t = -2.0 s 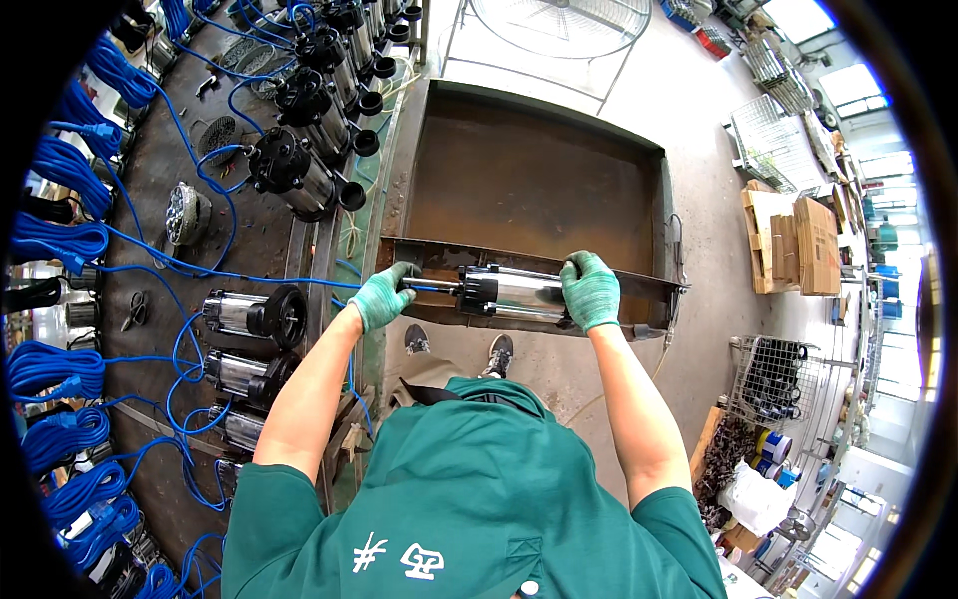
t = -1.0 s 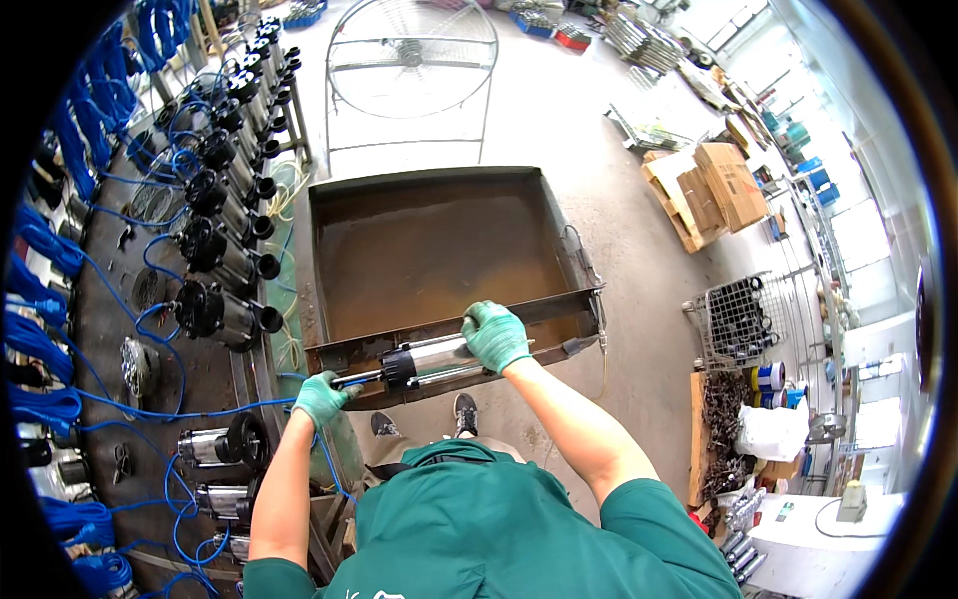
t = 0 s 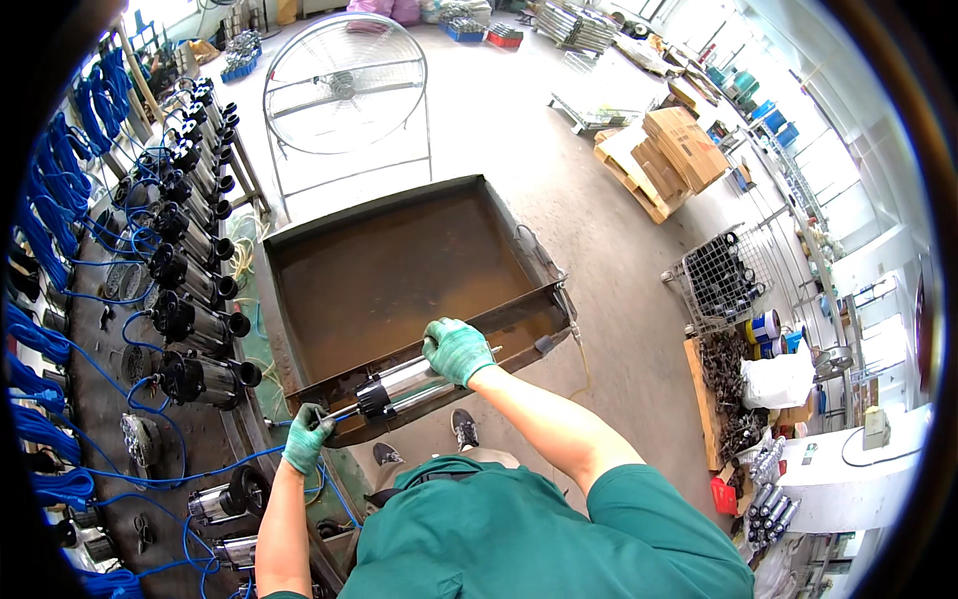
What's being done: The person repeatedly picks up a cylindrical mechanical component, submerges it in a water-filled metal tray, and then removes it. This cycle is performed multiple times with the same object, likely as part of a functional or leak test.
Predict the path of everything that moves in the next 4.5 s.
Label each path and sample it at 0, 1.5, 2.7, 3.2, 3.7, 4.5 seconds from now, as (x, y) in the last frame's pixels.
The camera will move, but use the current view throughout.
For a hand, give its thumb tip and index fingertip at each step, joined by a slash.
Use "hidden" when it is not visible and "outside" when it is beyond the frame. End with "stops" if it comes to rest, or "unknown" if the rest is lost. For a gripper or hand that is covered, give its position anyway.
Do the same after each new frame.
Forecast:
metal ratchet wrench: (566, 304) (566, 304) (566, 304) (566, 304) (562, 306) (384, 437)
metal T-handle threaded rod: (340, 415) (331, 415) (332, 414) (322, 414) (315, 417) (350, 407)
left hand: (332, 421)/(324, 415) (330, 427)/(331, 423) (325, 418)/(320, 413) (303, 411)/(297, 401) (311, 462)/(310, 455) (322, 403)/(337, 402)
right hand: (429, 341)/(432, 338) (426, 340)/(429, 338) (425, 342)/(428, 339) (416, 340)/(420, 336) (562, 326)/(569, 327) (410, 445)/(398, 422)

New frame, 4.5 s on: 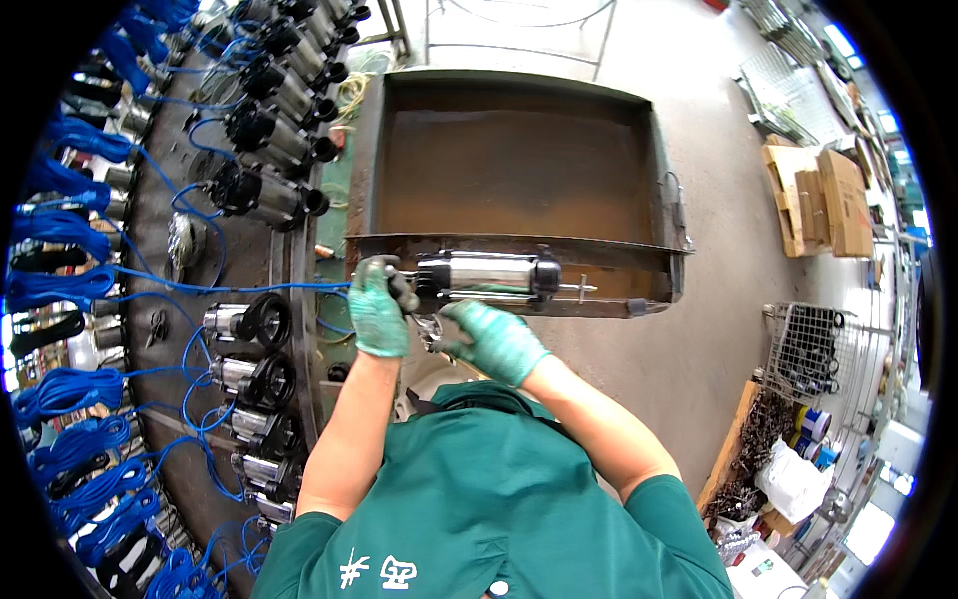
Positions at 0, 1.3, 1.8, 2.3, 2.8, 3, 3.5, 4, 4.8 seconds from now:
steel and black cylindrical pump with blue cable: (488, 277) (492, 281) (489, 281) (483, 279) (462, 271) (482, 275) (482, 275) (486, 281) (526, 194)
metal ratchet wrench: (425, 322) hidden hidden (345, 308) (594, 272) (678, 295) (676, 278) (669, 273) hidden
metal T-handle threaded rod: (404, 274) (391, 275) (388, 273) (383, 272) (383, 272) (383, 272) (383, 272) (386, 273) (454, 181)
left hand: (375, 257)/(393, 263) (360, 253)/(368, 271) (363, 256)/(370, 273) (331, 249)/(344, 258) (545, 264)/(546, 243) (477, 281)/(486, 272) (344, 322)/(337, 314) (336, 303)/(332, 278) (395, 219)/(391, 210)
right hand: (449, 342)/(449, 311) (526, 250)/(527, 248) (522, 251)/(525, 244) (516, 254)/(518, 245) (588, 319)/(598, 303) (664, 324)/(670, 320) (659, 302)/(669, 296) (538, 274)/(537, 262) (565, 181)/(567, 174)

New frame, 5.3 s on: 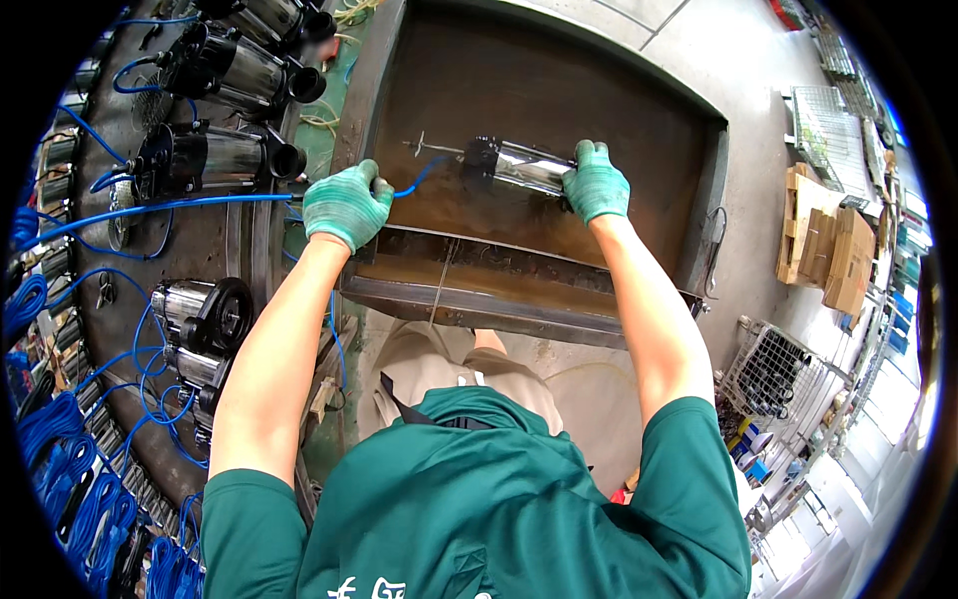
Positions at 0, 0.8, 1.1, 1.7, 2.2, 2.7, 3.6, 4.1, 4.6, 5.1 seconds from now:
left hand: (379, 180)/(368, 183) (368, 177)/(355, 178) stops
right hand: (572, 171)/(580, 155) (668, 235)/(668, 241) (663, 235)/(664, 244) stops

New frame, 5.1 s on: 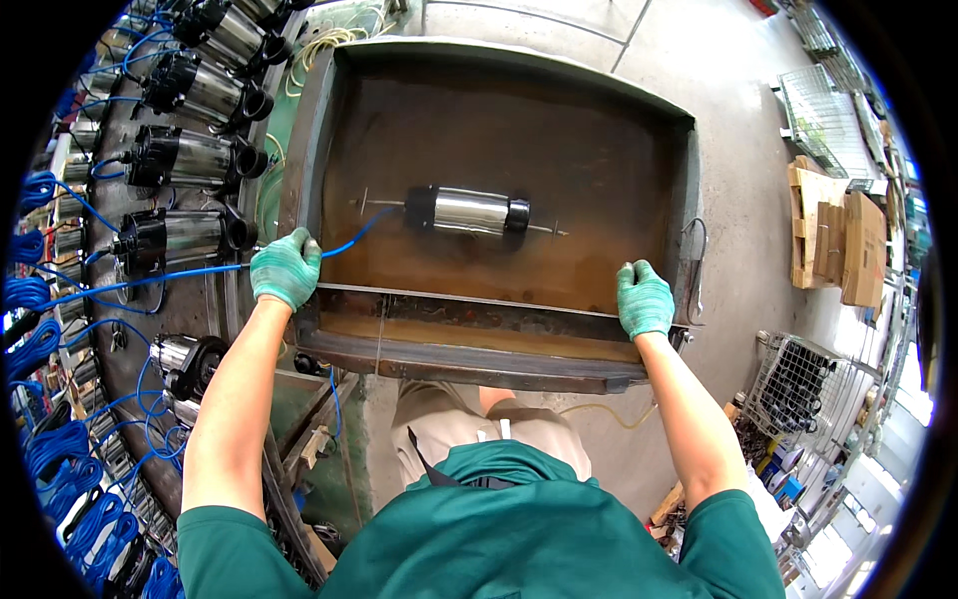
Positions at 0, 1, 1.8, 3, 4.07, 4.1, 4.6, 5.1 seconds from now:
left hand: (313, 241)/(305, 244) (313, 238)/(305, 242) (312, 243)/(306, 248) (310, 239)/(302, 242) (305, 237)/(298, 236) (305, 237)/(298, 236) (311, 235)/(310, 223) (515, 214)/(490, 225)

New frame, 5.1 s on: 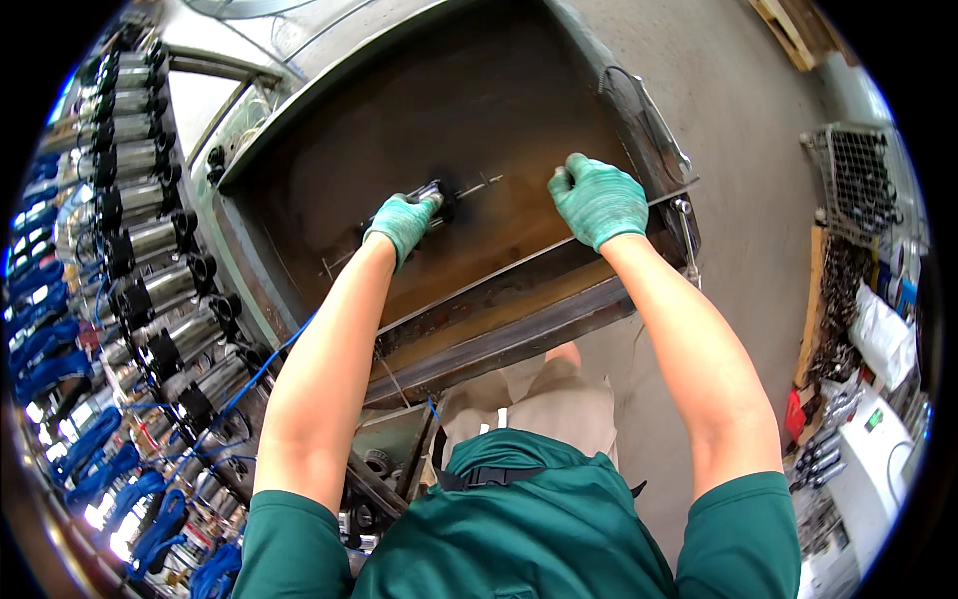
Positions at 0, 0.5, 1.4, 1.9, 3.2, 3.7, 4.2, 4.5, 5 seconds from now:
steel and black cylindrical pump with blue cable: (412, 213) (411, 215) (413, 234) (406, 237) (422, 371) (438, 349) (442, 330) stops
metal T-handle threaded rod: (335, 264) hidden hidden hidden (346, 408) (359, 389) (362, 363) stops
metal T-handle rod with brass air fitting: (479, 187) (474, 194) (473, 227) (470, 232) (536, 302) (538, 306) (528, 308) stops
left hand: (438, 197)/(428, 220) (428, 205)/(418, 226) (417, 245)/(406, 249) (408, 250)/(394, 244) (511, 359)/(479, 349) (346, 410)/(336, 398) (340, 361)/(348, 367) (355, 381)/(339, 367) (355, 389)/(350, 372)
right hand: (562, 171)/(576, 179) (555, 174)/(565, 179) (554, 172)/(564, 179) (554, 173)/(565, 178) (546, 304)/(540, 301) (554, 323)/(551, 290) (551, 322)/(553, 297) (551, 309)/(554, 300) (524, 308)/(555, 316)

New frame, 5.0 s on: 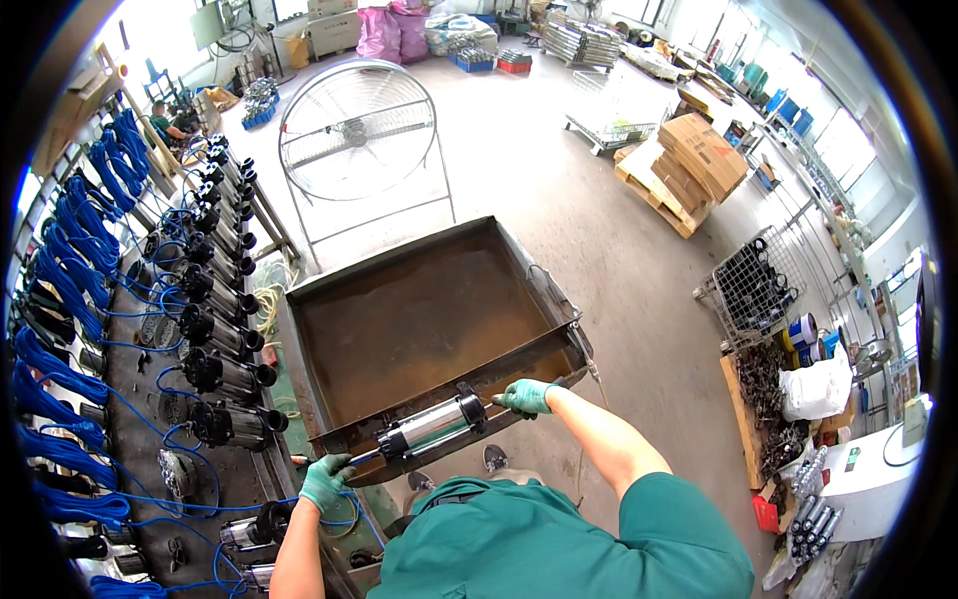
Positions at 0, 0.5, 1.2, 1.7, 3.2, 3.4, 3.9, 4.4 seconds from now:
steel and black cylindrical pump with blue cable: (433, 427) (435, 425) (440, 424) (444, 424) (431, 425) (429, 424) (427, 425) (481, 399)
metal T-handle threaded rod: (362, 457) (364, 453) (366, 454) (369, 454) (333, 446) stops
metal T-handle rod with brass air fitting: (493, 403) (501, 403) (510, 398) (515, 397) (495, 403) (493, 403) (490, 404) (572, 344)
left hand: (353, 470)/(349, 458) (350, 465)/(346, 452) (351, 455)/(350, 459) (349, 445)/(355, 451) (361, 483)/(355, 487) (359, 485)/(356, 493) (354, 478)/(352, 485) (362, 473)/(363, 476)
right hand: (492, 400)/(511, 412) (502, 388)/(512, 405) (511, 389)/(506, 391) (514, 389)/(509, 391) (502, 393)/(492, 392) (501, 396)/(489, 394) (497, 400)/(489, 396) (583, 349)/(580, 344)

